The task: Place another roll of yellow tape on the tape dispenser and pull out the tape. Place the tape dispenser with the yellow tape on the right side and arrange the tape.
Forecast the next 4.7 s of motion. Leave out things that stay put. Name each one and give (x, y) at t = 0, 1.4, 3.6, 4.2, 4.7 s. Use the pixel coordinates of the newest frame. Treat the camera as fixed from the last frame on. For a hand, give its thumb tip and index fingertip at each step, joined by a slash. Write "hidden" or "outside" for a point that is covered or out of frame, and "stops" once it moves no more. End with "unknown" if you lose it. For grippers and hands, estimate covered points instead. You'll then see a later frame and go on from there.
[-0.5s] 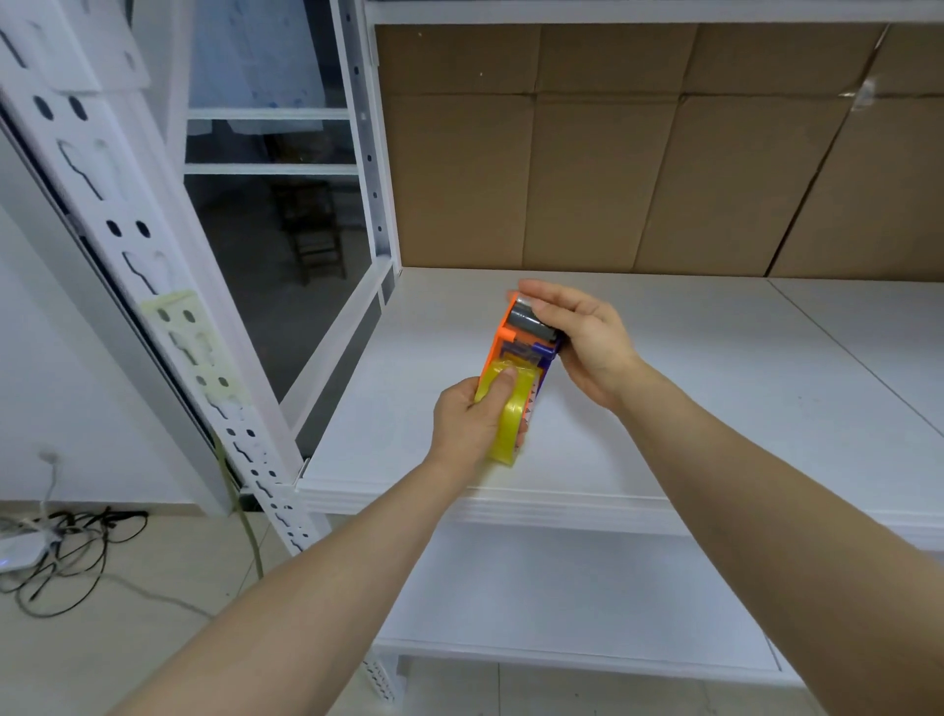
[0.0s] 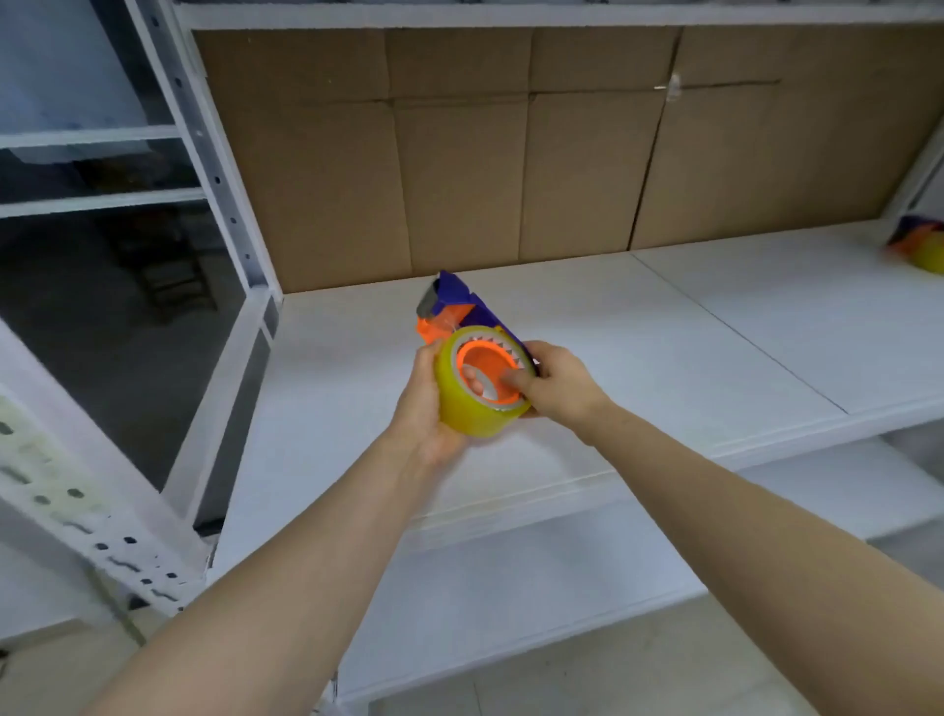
tape dispenser with yellow tape: (475, 365) outside (938, 244) outside outside
tape dispenser with yellow tape: (923, 245) (923, 245) outside outside outside
left hand: (455, 338)/(496, 349) outside (927, 237)/(902, 247) outside outside
right hand: (504, 374)/(501, 355) outside outside outside outside

